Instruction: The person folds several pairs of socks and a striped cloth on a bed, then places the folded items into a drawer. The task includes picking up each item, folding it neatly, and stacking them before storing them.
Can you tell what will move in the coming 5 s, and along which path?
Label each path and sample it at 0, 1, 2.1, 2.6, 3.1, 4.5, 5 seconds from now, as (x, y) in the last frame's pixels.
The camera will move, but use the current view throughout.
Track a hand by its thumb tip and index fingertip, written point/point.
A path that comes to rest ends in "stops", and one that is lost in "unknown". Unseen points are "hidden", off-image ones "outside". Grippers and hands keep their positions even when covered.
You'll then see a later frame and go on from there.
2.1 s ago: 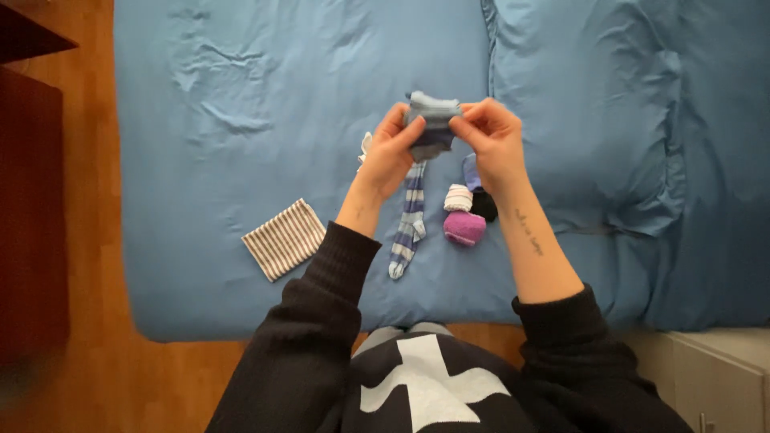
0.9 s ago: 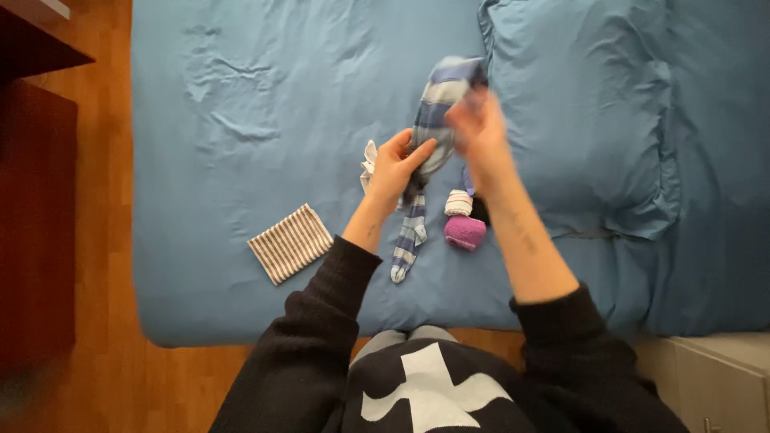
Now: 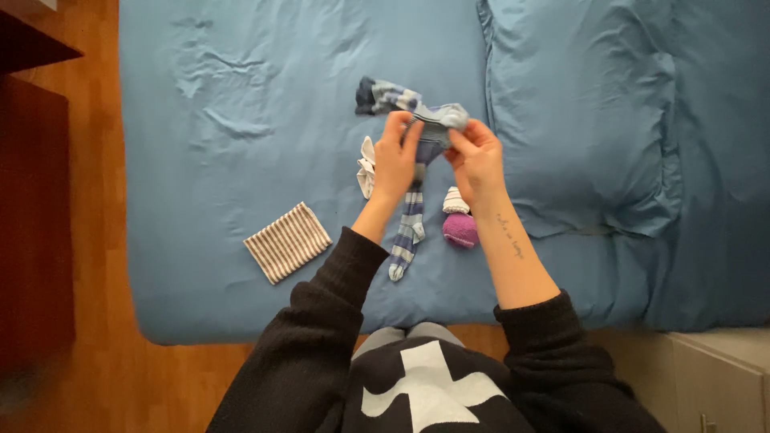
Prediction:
blue striped sock: (431, 123) (423, 150) (410, 180) (424, 219) (412, 222) (407, 230) (405, 235)
blue striped sock: (410, 219) (410, 219) (410, 219) (410, 219) (410, 219) (387, 206) (387, 210)
left hand: (420, 128)/(414, 124) (418, 130)/(410, 128) (414, 215)/(413, 190) (410, 289)/(410, 291) (401, 285)/(387, 279) (413, 252)/(413, 251) (401, 242)/(407, 244)
right hand: (447, 130)/(453, 124) (433, 141)/(440, 141) (425, 167)/(405, 175) (425, 167)/(423, 163) unknown

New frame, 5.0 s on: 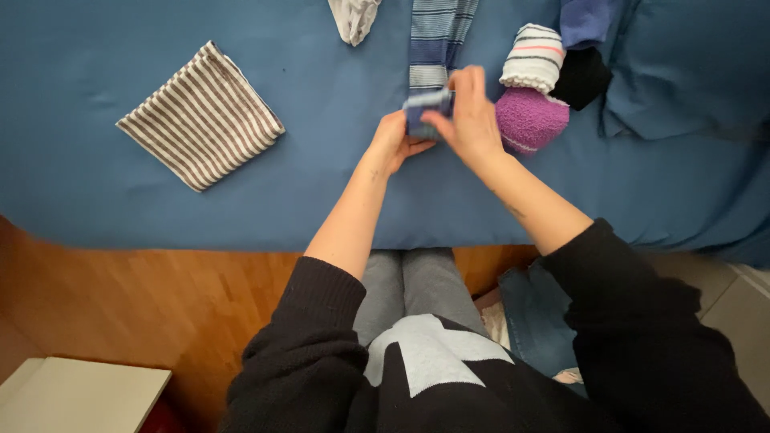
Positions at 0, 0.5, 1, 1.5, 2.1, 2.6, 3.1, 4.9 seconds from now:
blue striped sock: (430, 96) (431, 94) (426, 57) (431, 57) (431, 67) (461, 90) (439, 28) (499, 66)
blue striped sock: (433, 96) (428, 93) (426, 57) (429, 55) (430, 67) (466, 98) (444, 37) (499, 66)
white ankle sock: (353, 19) (353, 19) (353, 19) (353, 19) (353, 19) (353, 19) (353, 19) outside
white ankle sock: (359, 16) (359, 16) (359, 16) (359, 16) (359, 16) (359, 16) (359, 16) outside
left hand: (420, 107)/(430, 111) (398, 72)/(427, 84) (398, 71)/(424, 85) (427, 84)/(423, 81) (427, 96)/(416, 76) (427, 70)/(463, 80) (418, 45)/(400, 63) outside
right hand: (431, 112)/(447, 90) (426, 96)/(436, 76) (430, 75)/(435, 59) (425, 67)/(455, 14) (436, 88)/(447, 43) (481, 109)/(474, 49) (452, 45)/(465, 8) outside

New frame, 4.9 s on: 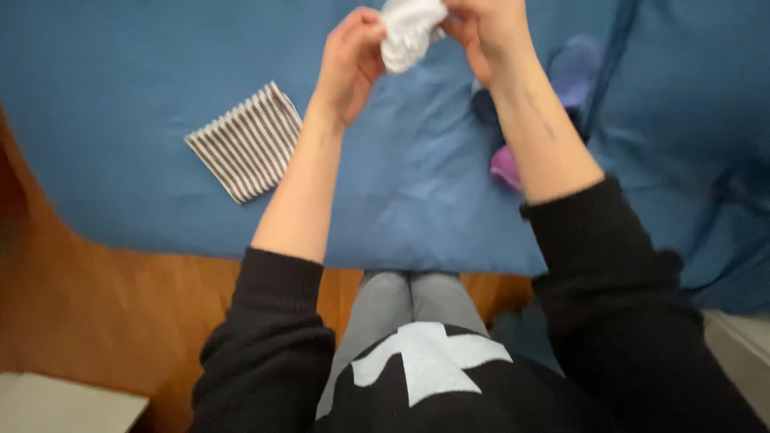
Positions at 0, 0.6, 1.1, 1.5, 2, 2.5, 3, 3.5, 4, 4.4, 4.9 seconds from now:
white ankle sock: (405, 36) (497, 36) hidden hidden outside outside outside (519, 53) (643, 143) (539, 103) (529, 70)
white ankle sock: (414, 24) (561, 118) hidden hidden hidden outside (756, 157) (637, 131) (733, 85) (604, 55) (559, 67)
left hand: (386, 29)/(383, 30) (500, 26)/(516, 46) (643, 31)/outside outside outside outside outside (516, 16)/outside (627, 82)/(602, 69) (512, 11)/(488, 17) outside
right hand: (442, 2)/outside (522, 100)/(549, 8) unknown

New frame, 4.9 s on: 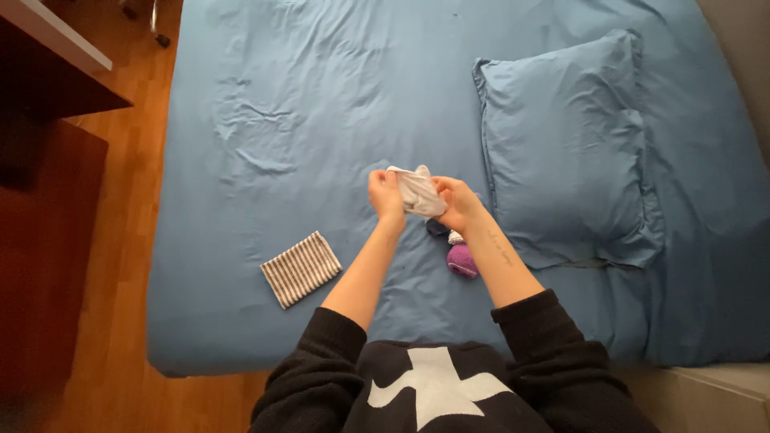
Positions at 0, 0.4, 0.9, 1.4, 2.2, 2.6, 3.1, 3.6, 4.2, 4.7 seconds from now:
white ankle sock: (411, 196) (420, 201) (430, 207) (416, 222) (403, 188) (399, 187) (406, 161) (401, 150) (407, 161) (411, 168)
white ankle sock: (420, 192) (440, 188) (440, 187) (424, 194) (429, 161) (435, 167) (464, 167) (459, 166) (431, 156) (460, 160)
left hand: (390, 172)/(389, 176) (441, 202)/(430, 188) (443, 206)/(438, 203) (416, 188)/(419, 191) (381, 135)/(384, 159) (407, 139)/(407, 152) (397, 174)/(405, 141) (392, 162)/(380, 129) (386, 154)/(393, 147) (394, 150)/(396, 145)
right hand: (432, 191)/(424, 179) (449, 177)/(450, 174) (451, 173)/(453, 173) (433, 196)/(423, 181) (467, 143)/(468, 151) (468, 149)/(489, 152) (464, 145)/(476, 144) (462, 139)/(476, 142) (438, 168)/(447, 157) (458, 144)/(471, 145)

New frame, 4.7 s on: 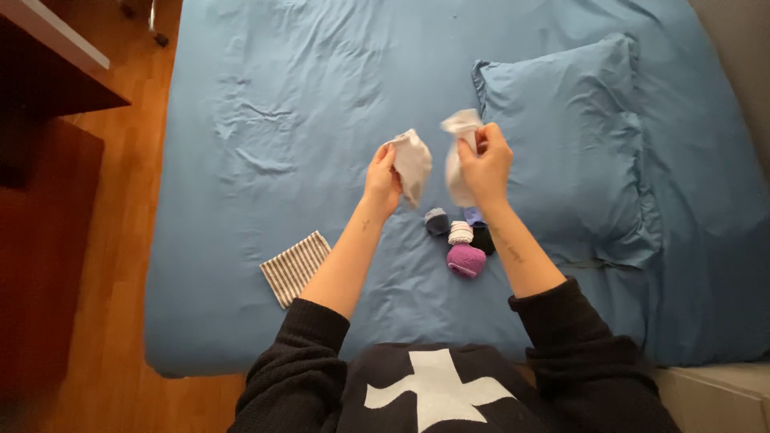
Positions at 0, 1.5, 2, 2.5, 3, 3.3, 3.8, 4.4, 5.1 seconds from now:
white ankle sock: (411, 165) (401, 216) (401, 200) (404, 205) (399, 203) (399, 202) (398, 198) (420, 187) (429, 196)
white ankle sock: (461, 156) (401, 216) (401, 200) (404, 205) (399, 203) (399, 202) (398, 198) (420, 187) (429, 196)
left hand: (394, 146)/(396, 141) (410, 210)/(410, 206) (398, 205)/(401, 199) (388, 193)/(408, 189) (411, 211)/(401, 177) (412, 215)/(407, 178) (414, 209)/(411, 182) (407, 191)/(407, 194) (427, 198)/(416, 197)
right hand: (459, 141)/(473, 141) (407, 252)/(397, 214) (406, 215)/(416, 204) (412, 218)/(413, 206) (408, 212)/(412, 193) (409, 212)/(411, 198) (408, 211)/(402, 201) (420, 190)/(426, 177) (432, 200)/(442, 186)

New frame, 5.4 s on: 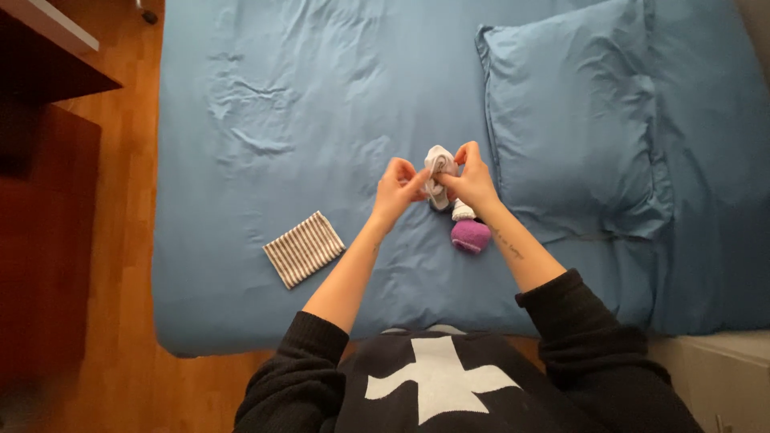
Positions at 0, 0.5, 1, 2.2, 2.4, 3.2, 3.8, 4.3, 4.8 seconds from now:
blue striped sock: (440, 205) (440, 205) (440, 205) (449, 218) (475, 222) hidden hidden hidden hidden
blue striped sock: (440, 205) (440, 205) (440, 205) (449, 218) (475, 222) hidden hidden hidden hidden
white ankle sock: (439, 176) (438, 198) (450, 229) (461, 235) (486, 241) (598, 371) outside outside outside
white ankle sock: (439, 176) (438, 198) (450, 229) (461, 235) (486, 241) (598, 371) outside outside outside
rolled magenta fuzzy socks: (470, 236) (470, 236) (470, 236) (479, 252) (505, 266) (579, 420) outside outside outside
rolled white striped socks: (462, 210) (462, 210) (462, 210) (474, 228) (504, 238) (628, 397) outside outside outside
folded periwinkle socks: (476, 188) (476, 188) (476, 188) (490, 210) (530, 224) outside outside outside outside
left hand: (428, 170)/(416, 174) (439, 200)/(438, 189) (451, 232)/(440, 228) (463, 231)/(462, 228) (489, 240)/(486, 236) (602, 379)/(608, 366) outside outside outside
right hand: (435, 177)/(458, 161) (477, 205)/(481, 189) (476, 256)/(487, 230) (482, 258)/(484, 224) (507, 271)/(520, 239) (574, 423)/(627, 432) outside outside outside

